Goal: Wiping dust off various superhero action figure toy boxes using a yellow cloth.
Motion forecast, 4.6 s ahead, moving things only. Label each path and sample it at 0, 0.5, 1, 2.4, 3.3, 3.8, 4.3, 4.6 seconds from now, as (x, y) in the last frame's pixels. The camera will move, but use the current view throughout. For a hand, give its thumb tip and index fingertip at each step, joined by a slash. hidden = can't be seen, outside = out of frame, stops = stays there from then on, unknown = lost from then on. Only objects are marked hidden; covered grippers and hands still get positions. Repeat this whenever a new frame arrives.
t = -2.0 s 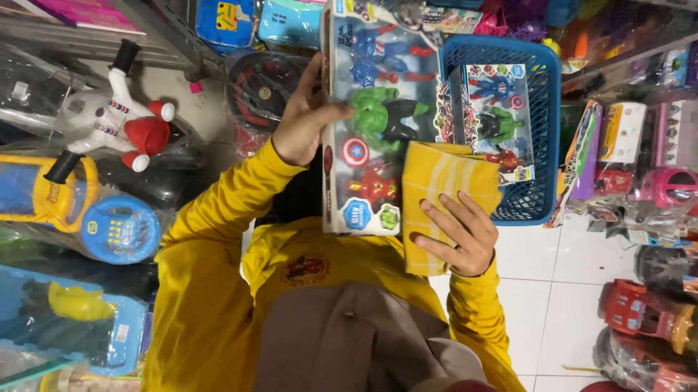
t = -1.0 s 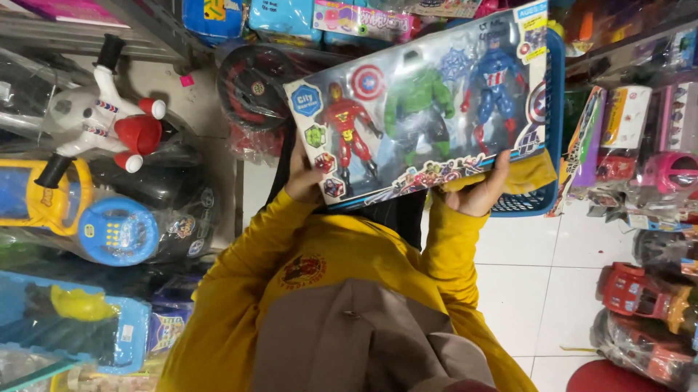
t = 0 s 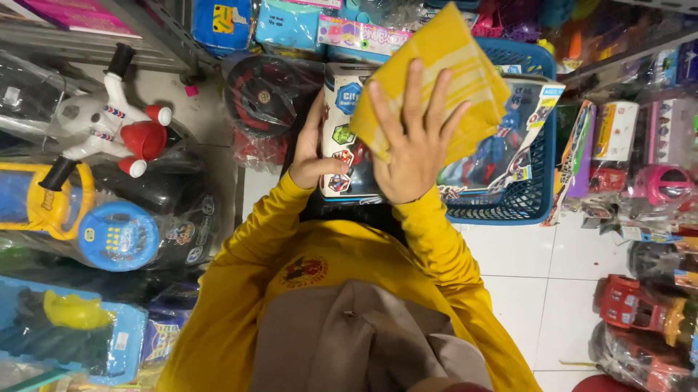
superhero figure box (Iron Man, Hulk, Captain America order): (436, 136) (418, 146) (417, 135) (406, 110) (421, 108) (420, 137) (418, 147) (416, 142)
yellow cloth: (434, 93) (462, 95) (501, 104) (426, 164) (371, 151) (401, 114) (417, 102) (444, 113)
left hand: (344, 168)/(329, 88) (316, 168)/(311, 84) (304, 161)/(298, 74) (296, 137)/(290, 57) (310, 124)/(307, 66) (323, 147)/(325, 79) (328, 161)/(322, 86) (320, 160)/(312, 82)
right hand: (366, 140)/(353, 98) (389, 140)/(379, 90) (432, 148)/(433, 101) (403, 193)/(386, 168) (347, 195)/(310, 164) (371, 159)/(337, 124) (392, 142)/(356, 108) (419, 151)/(388, 115)

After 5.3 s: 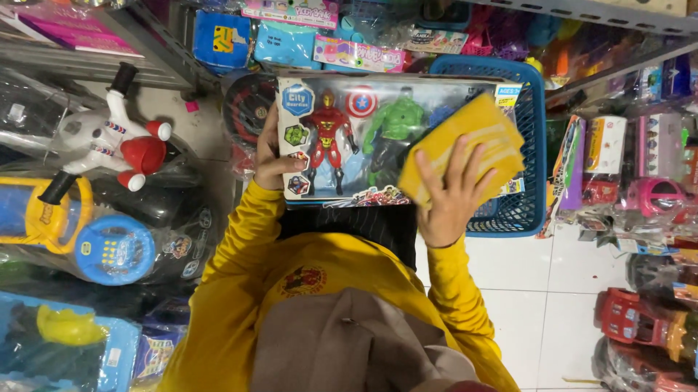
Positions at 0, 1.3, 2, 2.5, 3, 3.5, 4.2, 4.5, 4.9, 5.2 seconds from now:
superhero figure box (Iron Man, Hulk, Captain America order): (399, 139) (419, 135) (393, 122) (378, 118) (419, 156) (393, 143) (378, 113) (378, 109) (388, 127) (409, 138)
yellow cloth: (464, 150) (379, 146) (401, 161) (415, 159) (462, 117) (488, 147) (484, 158) (472, 154) (469, 162) (483, 152)
left hand: (298, 164)/(290, 92) (308, 158)/(299, 91) (290, 159)/(270, 99) (287, 163)/(272, 97) (325, 180)/(317, 105) (288, 167)/(289, 100) (273, 163)/(262, 96) (274, 159)/(266, 96) (279, 166)/(266, 91) (301, 170)/(294, 89)
right hand: (421, 190)/(413, 154) (369, 173)/(332, 142) (386, 198)/(355, 166) (387, 193)/(368, 161) (398, 164)/(378, 122) (440, 192)/(427, 149) (426, 196)/(421, 164) (404, 193)/(397, 169) (411, 201)/(410, 169) (430, 185)/(423, 151)

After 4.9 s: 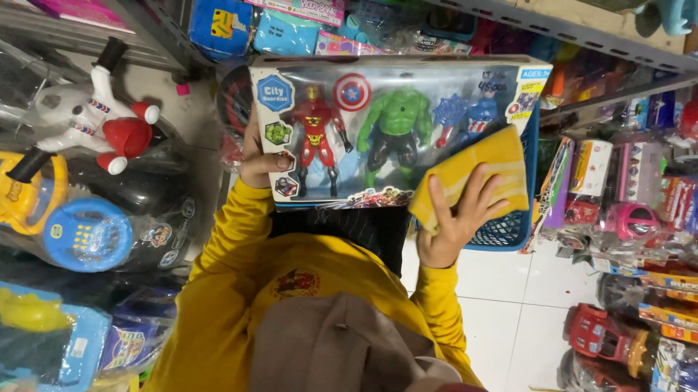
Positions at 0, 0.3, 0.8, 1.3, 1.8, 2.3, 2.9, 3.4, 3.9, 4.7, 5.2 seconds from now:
superhero figure box (Iron Man, Hulk, Captain America order): (396, 134) (416, 147) (423, 163) (420, 153) (420, 136) (407, 141) (395, 143) (383, 86) (414, 11) outside outside
yellow cloth: (474, 177) (488, 169) (427, 134) (388, 182) (397, 181) (466, 172) (522, 177) (499, 196) (525, 174) stops
left hand: (283, 162)/(277, 85) (305, 168)/(306, 86) (328, 175)/(333, 98) (312, 167)/(317, 91) (318, 154)/(313, 85) (303, 165)/(297, 89) (289, 163)/(288, 92) (296, 164)/(261, 99) (393, 118)/(321, 43) outside outside
right hand: (411, 210)/(415, 178) (431, 196)/(429, 161) (384, 172)/(364, 138) (375, 213)/(343, 182) (352, 208)/(327, 190) (416, 195)/(418, 163) (500, 180)/(519, 160) (461, 174)/(500, 146) (419, 92)/(468, 47) outside outside

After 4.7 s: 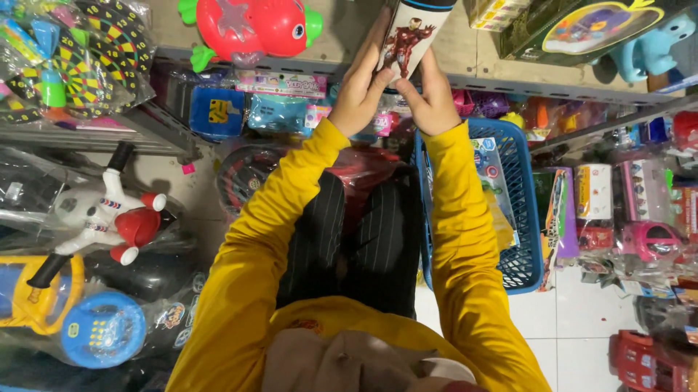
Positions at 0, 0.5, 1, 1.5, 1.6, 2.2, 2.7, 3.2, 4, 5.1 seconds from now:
superhero figure box (Iron Man, Hulk, Captain America order): (410, 33) outside outside outside outside hidden hidden hidden hidden hidden
yellow cloth: (501, 223) (501, 223) (501, 223) (501, 223) (501, 223) (501, 223) (501, 223) (501, 223) (551, 248) (552, 241)
superhero figure box (Captain America, Hulk, Iron Man order): (429, 180) (429, 180) (429, 180) (429, 180) (429, 180) (429, 180) (429, 180) (429, 180) (530, 188) (486, 219)
left hand: (393, 66)/(384, 18) (390, 21)/outside (381, 16)/outside (382, 15)/outside (383, 15)/outside (392, 26)/outside (483, 166)/(479, 145) (466, 198)/(453, 178) (470, 210)/(448, 189) (347, 206)/(341, 165)
right hand: (397, 81)/(414, 33) (396, 20)/outside outside outside outside (419, 9)/(413, 2) (510, 191)/(522, 179) (481, 244)/(498, 220) (516, 263)/(533, 270) (509, 262)/(512, 248)

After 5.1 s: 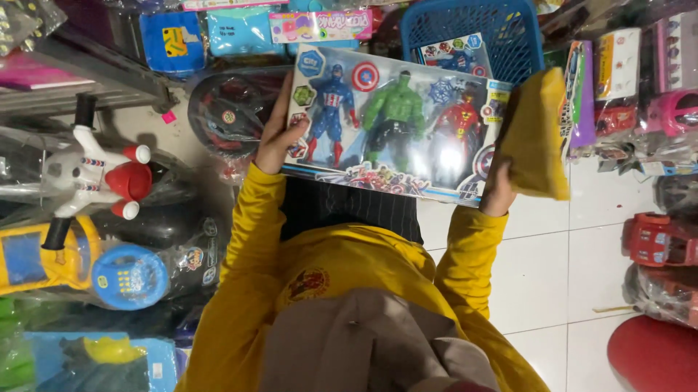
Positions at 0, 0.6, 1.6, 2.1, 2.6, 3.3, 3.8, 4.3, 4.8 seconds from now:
yellow cloth: (537, 133) (461, 164) (448, 149) (435, 183) (459, 149) (463, 154) (439, 185) (458, 153) (441, 178)
superhero figure box (Captain America, Hulk, Iron Man order): (395, 125) (313, 163) (304, 193) (282, 188) (307, 221) (309, 231) (282, 201) (301, 231) (284, 208)
left hand: (308, 125)/(295, 75) (247, 177)/(222, 121) (240, 198)/(212, 142) (227, 195)/(194, 139) (238, 201)/(211, 144) (238, 208)/(215, 148) (223, 204)/(194, 148) (231, 211)/(206, 154) (219, 205)/(189, 144)
right hand: (502, 160)/(508, 144) (459, 189)/(467, 137) (438, 185)/(453, 134) (431, 195)/(450, 143) (441, 187)/(457, 139) (447, 193)/(462, 146) (436, 199)/(450, 150) (441, 190)/(448, 147) (434, 189)/(452, 144)

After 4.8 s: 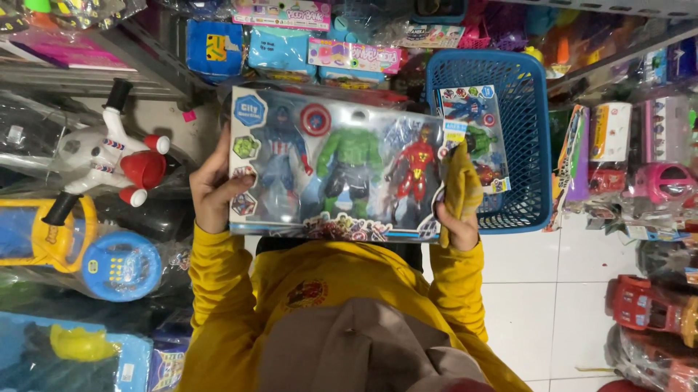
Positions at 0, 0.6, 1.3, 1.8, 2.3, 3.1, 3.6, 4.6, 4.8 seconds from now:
yellow cloth: (461, 183) (531, 145) (495, 151) (501, 133) (465, 150) (453, 156) (493, 145) (455, 167) (471, 160)
superhero figure box (Captain America, Hulk, Iron Man order): (344, 163) (381, 143) (401, 153) (396, 159) (386, 137) (382, 137) (388, 161) (383, 140) (390, 141)
left hand: (249, 185)/(233, 125) (285, 202)/(241, 120) (328, 206)/(334, 131) (326, 200)/(334, 128) (322, 195)/(332, 123) (323, 199)/(326, 125) (324, 207)/(335, 137) (317, 200)/(324, 123) (320, 206)/(328, 129)
right hand: (446, 203)/(465, 165) (497, 166)/(529, 119) (459, 169)/(496, 132) (450, 157)/(488, 111) (436, 172)/(472, 126) (438, 169)/(473, 124) (448, 165)/(486, 124) (433, 181)/(469, 141) (439, 179)/(478, 142)

